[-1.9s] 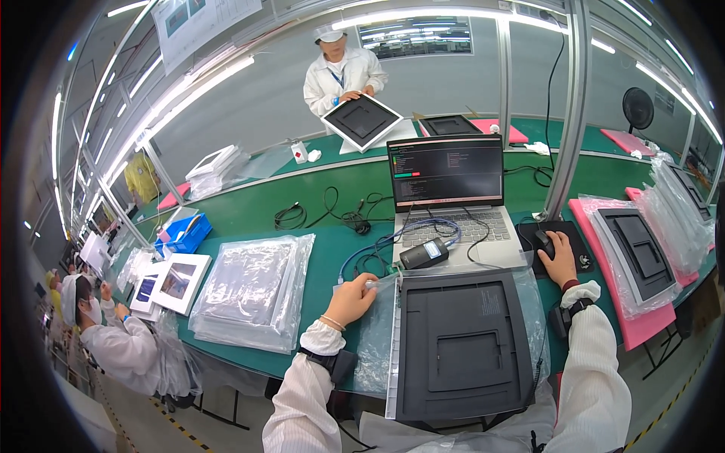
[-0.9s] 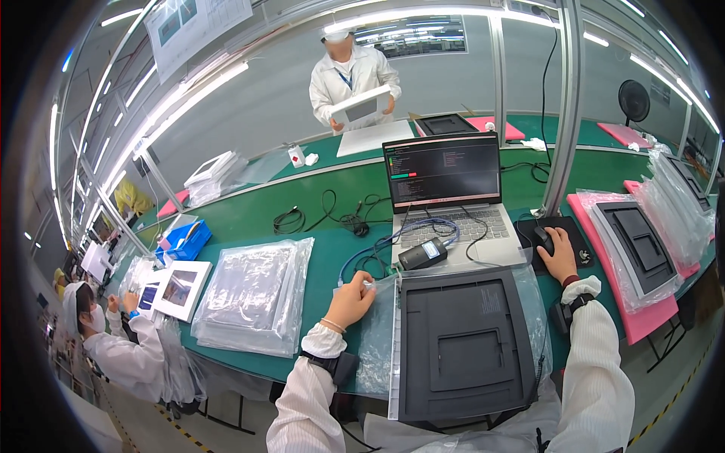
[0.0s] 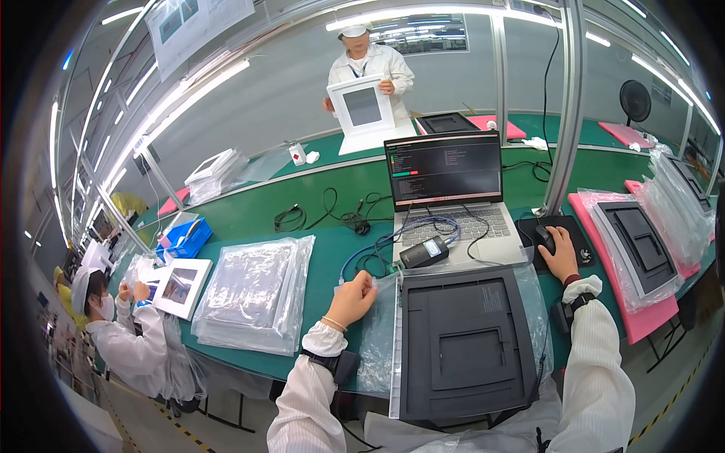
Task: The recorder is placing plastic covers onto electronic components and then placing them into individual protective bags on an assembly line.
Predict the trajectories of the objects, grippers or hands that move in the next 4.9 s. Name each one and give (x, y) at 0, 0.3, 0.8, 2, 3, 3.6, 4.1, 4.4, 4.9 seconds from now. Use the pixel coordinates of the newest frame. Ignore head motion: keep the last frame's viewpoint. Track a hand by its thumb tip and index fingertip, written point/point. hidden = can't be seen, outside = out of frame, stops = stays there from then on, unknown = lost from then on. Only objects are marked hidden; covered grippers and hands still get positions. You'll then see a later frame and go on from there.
left hand: (375, 288)/(367, 285) (375, 290)/(367, 287) (375, 291)/(370, 287) (375, 289)/(372, 286) (397, 304)/(394, 294) (402, 313)/(397, 297) (402, 313)/(398, 299) stops
right hand: (543, 248)/(550, 229) (543, 248)/(550, 228) (543, 248)/(550, 228) (543, 248)/(549, 228) (416, 291)/(405, 288) (411, 293)/(403, 291) (412, 296)/(405, 293) (409, 299)/(399, 291) (406, 299)/(397, 289)

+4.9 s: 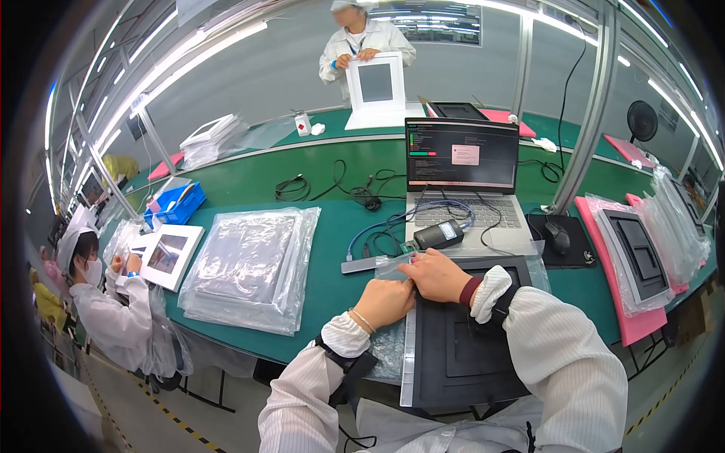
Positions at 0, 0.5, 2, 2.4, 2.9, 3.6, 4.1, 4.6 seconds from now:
left hand: (413, 294)/(407, 287) (413, 292)/(405, 289) (377, 253)/(378, 253) (373, 253)/(373, 254) (367, 428)/(371, 426) outside outside outside
right hand: (416, 281)/(407, 271) (415, 279)/(400, 266) (548, 237)/(556, 223) (544, 244)/(551, 228) (547, 239)/(557, 222) (550, 233)/(560, 223) stops

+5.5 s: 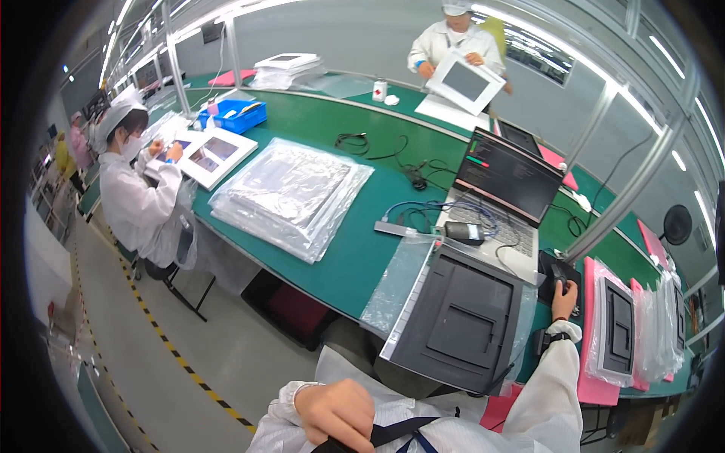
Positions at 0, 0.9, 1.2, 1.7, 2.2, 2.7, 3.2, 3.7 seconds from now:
left hand: outside/(370, 445) outside outside (383, 441)/(385, 438) (341, 408)/(343, 402) (370, 393)/(371, 389) (386, 402)/(391, 403) (346, 369)/(332, 353)
right hand: (560, 282)/(568, 281) (562, 273)/(570, 272) (559, 273)/(566, 272) (555, 275)/(563, 274) (553, 277)/(561, 275) (552, 276)/(560, 275) (552, 277)/(561, 274) (546, 280)/(558, 273)

